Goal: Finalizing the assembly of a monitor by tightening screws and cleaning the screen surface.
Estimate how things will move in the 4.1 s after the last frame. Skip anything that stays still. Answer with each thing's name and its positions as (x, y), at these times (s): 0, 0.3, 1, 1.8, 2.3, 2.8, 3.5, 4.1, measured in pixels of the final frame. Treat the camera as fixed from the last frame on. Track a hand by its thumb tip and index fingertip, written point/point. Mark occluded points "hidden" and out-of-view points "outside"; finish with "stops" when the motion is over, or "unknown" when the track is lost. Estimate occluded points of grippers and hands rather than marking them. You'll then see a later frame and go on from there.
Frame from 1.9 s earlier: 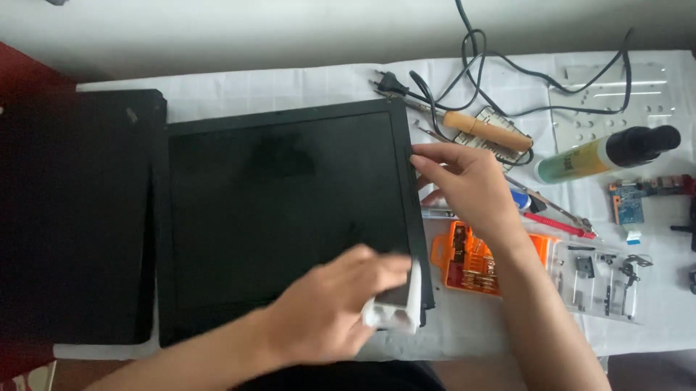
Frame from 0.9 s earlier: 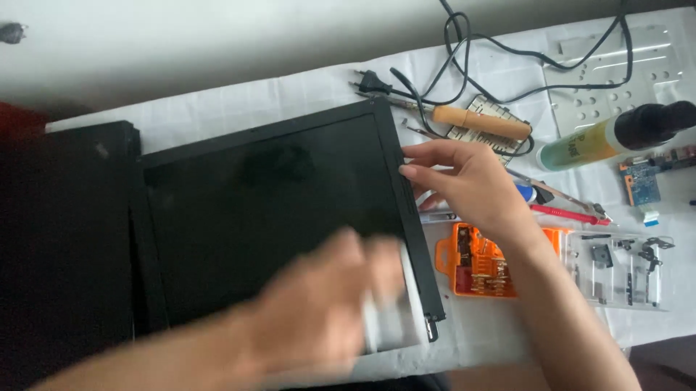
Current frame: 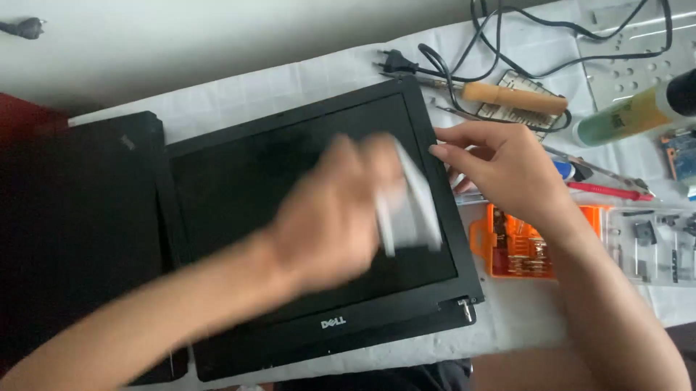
white cleaning brush: (407, 201) (380, 106) (417, 234) (334, 96) (356, 127) (342, 109) (360, 188) (391, 302)
black Dell laptop screen: (315, 215) (312, 218) (317, 212) (312, 220) (310, 230) (312, 226) (313, 225) (307, 220)
left hand: (385, 184)/(400, 173) (401, 153)/(403, 125) (392, 208)/(409, 196) (361, 135)/(346, 108) (372, 163)/(360, 128) (361, 144)/(348, 108) (352, 188)/(368, 190) (379, 292)/(383, 287)

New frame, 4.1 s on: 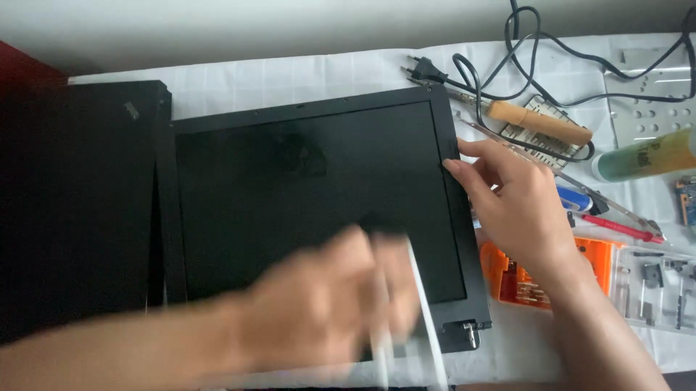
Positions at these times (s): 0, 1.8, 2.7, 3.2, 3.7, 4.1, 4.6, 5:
white cleaning brush: (405, 317) (367, 213) (394, 373) (390, 375) (383, 352) (389, 209) (327, 166) (278, 79)
black Dell laptop screen: (318, 217) (324, 227) (332, 219) (333, 217) (335, 215) (338, 212) stops
left hand: (393, 304)/(395, 299) (379, 244)/(386, 216) (362, 300)/(374, 323) (356, 306)/(365, 320) (348, 283)/(366, 316) (354, 197)/(353, 193) (323, 181)/(328, 158) (303, 123)/(297, 87)
right hand: (454, 166)/(455, 152) (458, 167)/(461, 155) (467, 161)/(465, 167) (471, 161)/(469, 167) (471, 157)/(468, 162) stops

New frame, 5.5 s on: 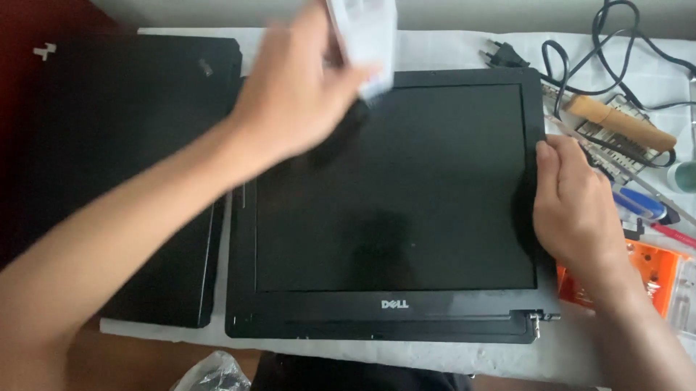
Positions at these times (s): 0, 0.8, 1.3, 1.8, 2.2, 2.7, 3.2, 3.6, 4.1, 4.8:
white cleaning brush: (365, 46) (417, 341) (400, 350) (410, 353) (390, 258) (364, 247) (354, 223) (302, 68) (300, 116) (302, 238)
black Dell laptop screen: (394, 190) (394, 191) (400, 195) (397, 195) (397, 191) (399, 190) (403, 190) (407, 190) (410, 187) (415, 191)
left hand: (383, 93)/(373, 57) (389, 347)/(410, 288) (380, 349)/(395, 310) (382, 321)/(390, 313) (366, 225)/(362, 212) (345, 234)/(357, 217) (341, 228)/(352, 213) (303, 116)/(297, 90) (293, 144)/(290, 136) (289, 267)/(303, 251)
right hand: (542, 146)/(534, 155) (542, 147)/(536, 153) (545, 146)/(539, 152) (546, 146)/(539, 152) (546, 145)/(538, 151) (545, 143)/(537, 151) (546, 144)/(541, 150) (549, 144)/(545, 155) (553, 141)/(549, 147) (552, 141)/(551, 143)

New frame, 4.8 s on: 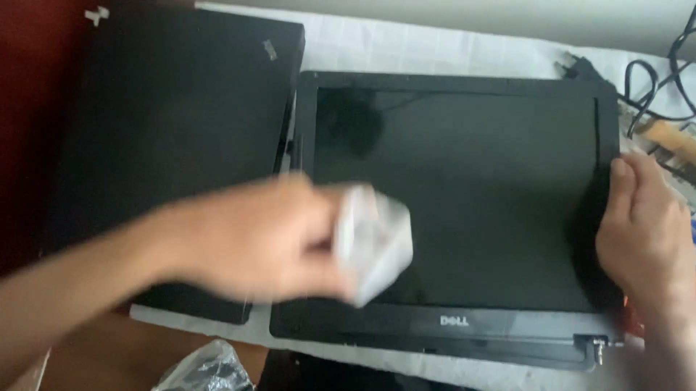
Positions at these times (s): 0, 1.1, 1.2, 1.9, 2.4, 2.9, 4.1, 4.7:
white cleaning brush: (372, 245) (314, 109) (312, 68) (477, 40) (325, 34) (510, 62) (605, 119) (658, 149)
black Dell laptop screen: (457, 202) (450, 199) (451, 192) (427, 199) (434, 196) (431, 202) (433, 190) (437, 193)
left hand: (359, 275)/(371, 259) (326, 168)/(328, 118) (330, 120)/(314, 51) (496, 79)/(474, 32) (367, 69)/(329, 9) (524, 98)/(505, 92) (621, 151)/(600, 138) (659, 174)/(650, 139)
right hand: (621, 165)/(614, 167) (620, 170)/(614, 161) (623, 169)/(613, 162) (597, 173)/(585, 170) (601, 174)/(592, 172) (599, 185)/(583, 183) (590, 190)/(593, 178) (598, 186)/(591, 188)

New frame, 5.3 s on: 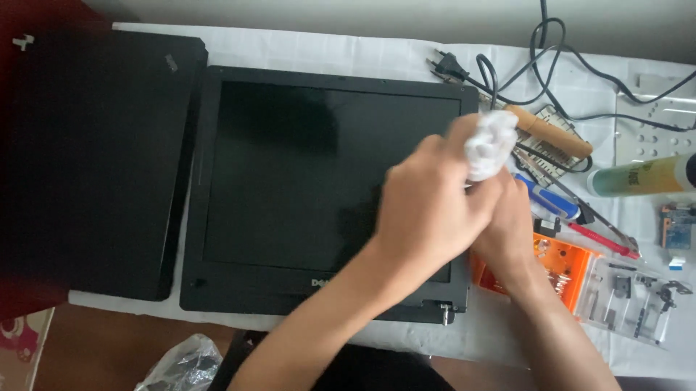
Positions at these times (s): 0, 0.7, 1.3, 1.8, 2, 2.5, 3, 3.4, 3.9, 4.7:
white cleaning brush: (489, 147) (382, 149) (391, 165) (490, 219) (295, 183) (482, 257) (404, 271) (159, 258) (312, 242) (124, 211)
left hand: (480, 166)/(469, 136) (403, 178)/(384, 179) (408, 201)/(394, 194) (465, 240)/(446, 215) (332, 211)/(323, 211) (463, 277)/(459, 243) (410, 301)/(397, 250) (234, 258)/(207, 237) (346, 266)/(327, 242) (197, 201)/(172, 201)
right hand: (465, 185)/(472, 194) (481, 151)/(468, 176) (474, 152)/(466, 188) (464, 162)/(485, 192) (473, 151)/(473, 189) (473, 153)/(478, 193) (475, 151)/(471, 192) (478, 150)/(472, 192) (478, 153)/(476, 197) (477, 151)/(472, 186)

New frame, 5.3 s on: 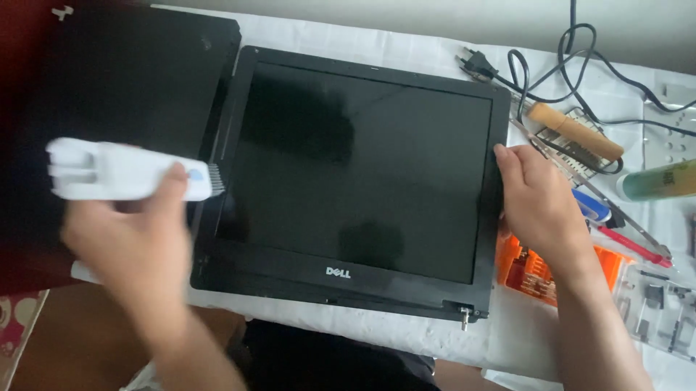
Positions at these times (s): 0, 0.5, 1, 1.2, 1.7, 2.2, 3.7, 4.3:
white cleaning brush: (135, 174) (252, 148) (528, 187) (184, 113) (345, 112) (545, 129) (283, 42) (509, 76)
left hand: (193, 169)/(163, 158) (317, 171)/(299, 171) (518, 219)/(523, 153) (247, 133)/(222, 114) (379, 144)/(366, 144) (519, 151)/(504, 120) (323, 75)/(304, 68) (512, 110)/(514, 90)
right hand: (505, 146)/(498, 184) (506, 145)/(501, 181) (504, 186)/(500, 186) (502, 151)/(505, 198) (501, 160)/(494, 199) (505, 188)/(491, 215) (501, 165)/(485, 176) (493, 173)/(480, 194)

